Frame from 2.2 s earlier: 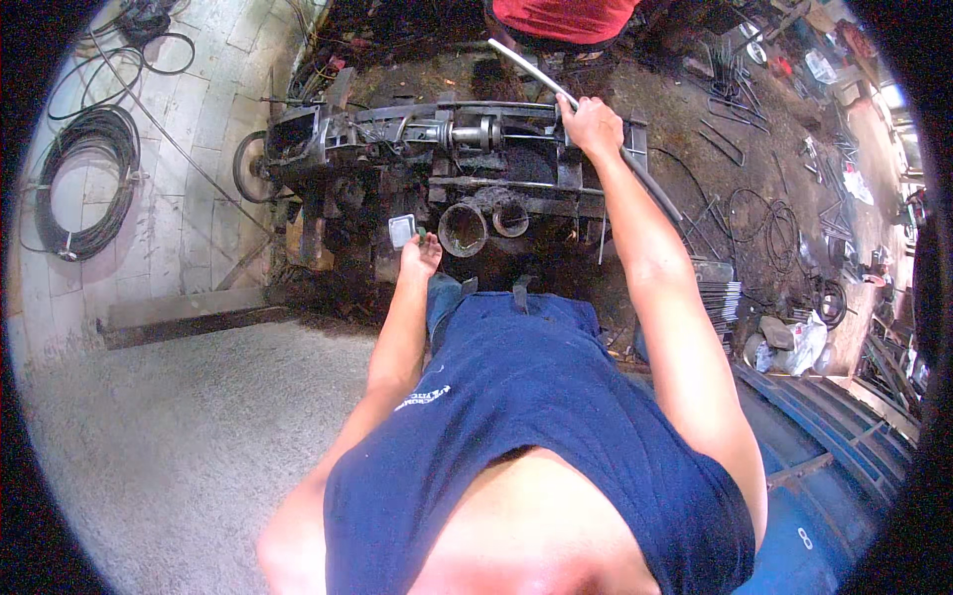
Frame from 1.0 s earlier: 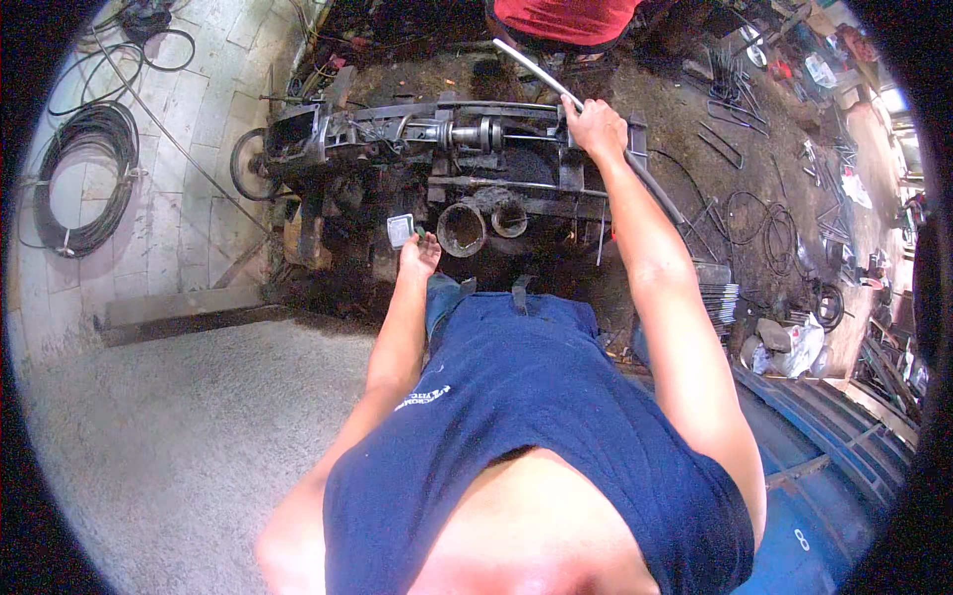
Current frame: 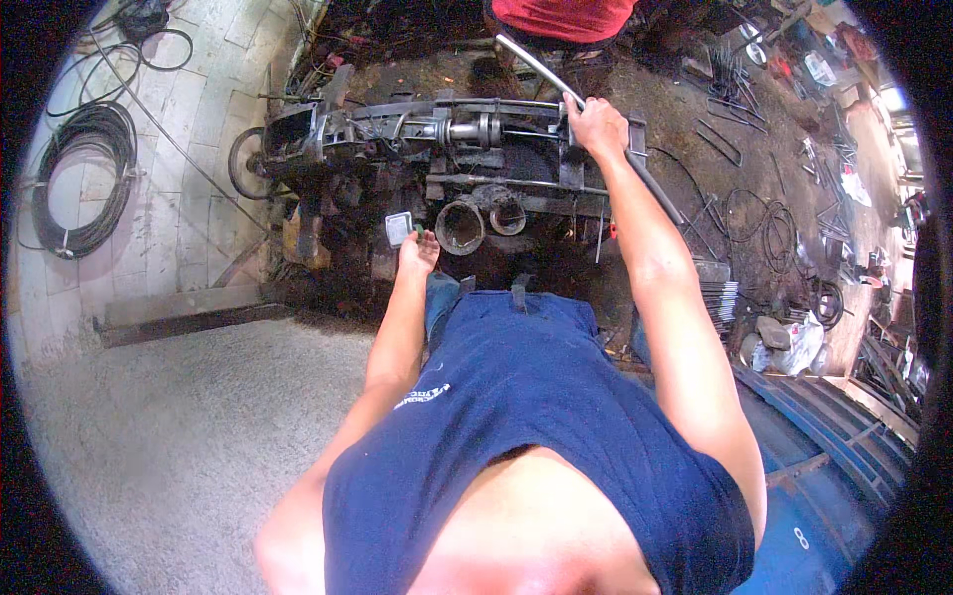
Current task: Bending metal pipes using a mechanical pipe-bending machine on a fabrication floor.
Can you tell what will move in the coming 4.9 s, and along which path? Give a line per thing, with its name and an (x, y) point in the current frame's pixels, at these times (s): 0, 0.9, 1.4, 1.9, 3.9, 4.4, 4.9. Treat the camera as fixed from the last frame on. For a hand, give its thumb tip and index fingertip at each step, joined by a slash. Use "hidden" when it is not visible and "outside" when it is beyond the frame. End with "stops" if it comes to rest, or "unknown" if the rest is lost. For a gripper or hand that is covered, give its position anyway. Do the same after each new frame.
left hand: (413, 234)/(422, 232) (413, 234)/(423, 233) (411, 234)/(423, 233) (411, 233)/(425, 232) (409, 232)/(424, 233) (410, 232)/(422, 232) (429, 257)/(434, 258)

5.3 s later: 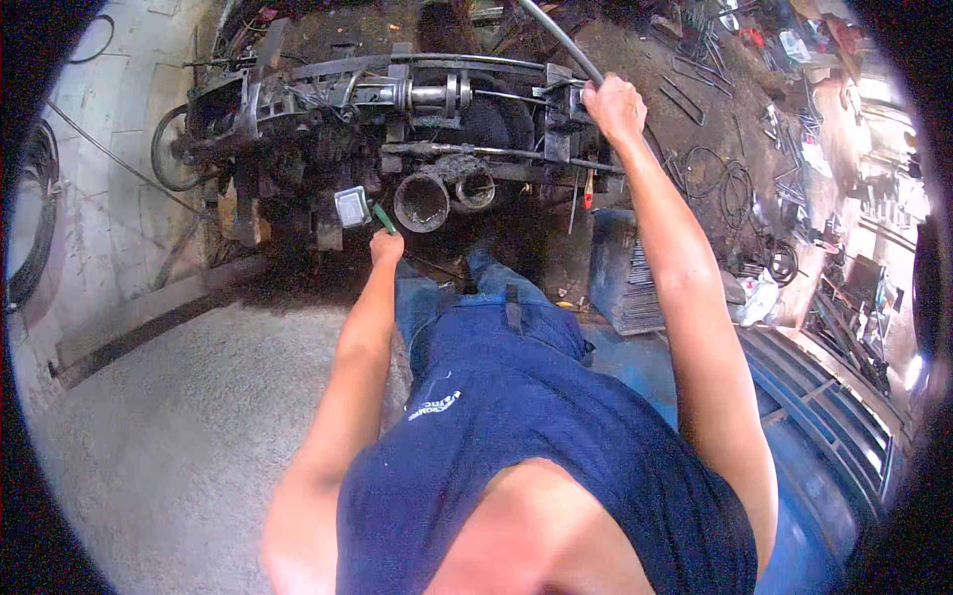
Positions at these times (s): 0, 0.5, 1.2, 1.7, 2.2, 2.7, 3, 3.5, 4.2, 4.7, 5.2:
long steel handle bar: (610, 92) (631, 107) (636, 112) (621, 105) (620, 115) (623, 97) (629, 119) (637, 101) stops
thin steel rod: (529, 98) (529, 98) (529, 98) (529, 98) (529, 98) (529, 98) (529, 98) (529, 98) (592, 115) (597, 118) (667, 155)
left hand: (398, 235)/(392, 236) (354, 233)/(338, 220) (587, 56)/(565, 28) (566, 127)/(529, 122) (393, 217)/(386, 220) (394, 209)/(384, 207) (377, 229)/(369, 226) (355, 244)/(346, 239) (354, 274)/(342, 267) stops
right hand: (588, 83)/(607, 89) (610, 97)/(624, 96) (706, 198)/(695, 203) (704, 87)/(701, 92) (536, 141)/(555, 155) (716, 188)/(721, 187) (678, 158)/(679, 155) (681, 148)/(682, 122) (614, 125)/(615, 112) (617, 118)/(615, 114) (661, 150)/(660, 149)

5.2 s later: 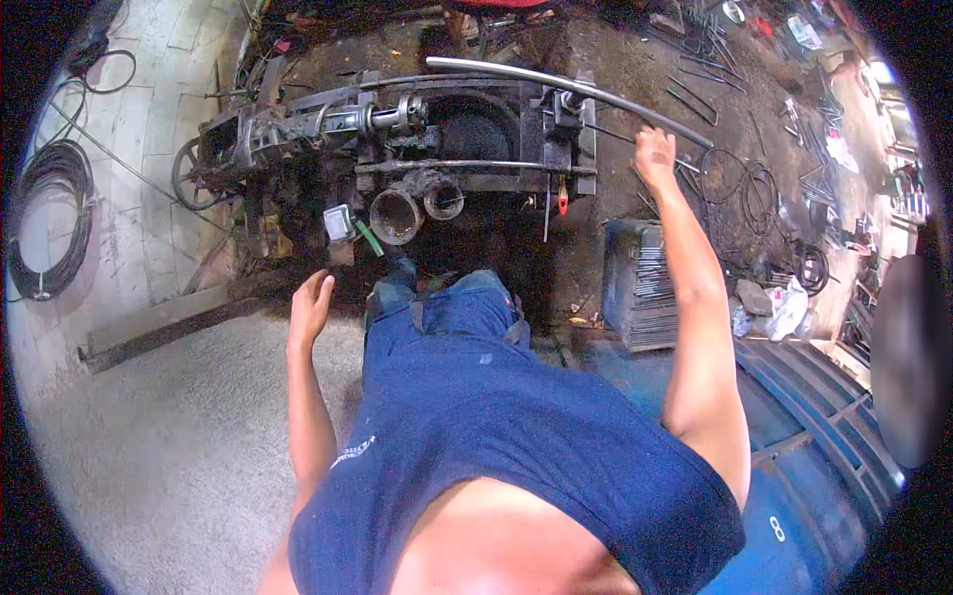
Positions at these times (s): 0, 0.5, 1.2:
thin steel rod: (640, 146) (593, 222) (506, 192)
left hand: (330, 279)/(324, 274) (350, 245)/(347, 241) (322, 262)/(323, 259)
right hand: (641, 144)/(640, 143) (599, 250)/(602, 240) (507, 194)/(514, 196)

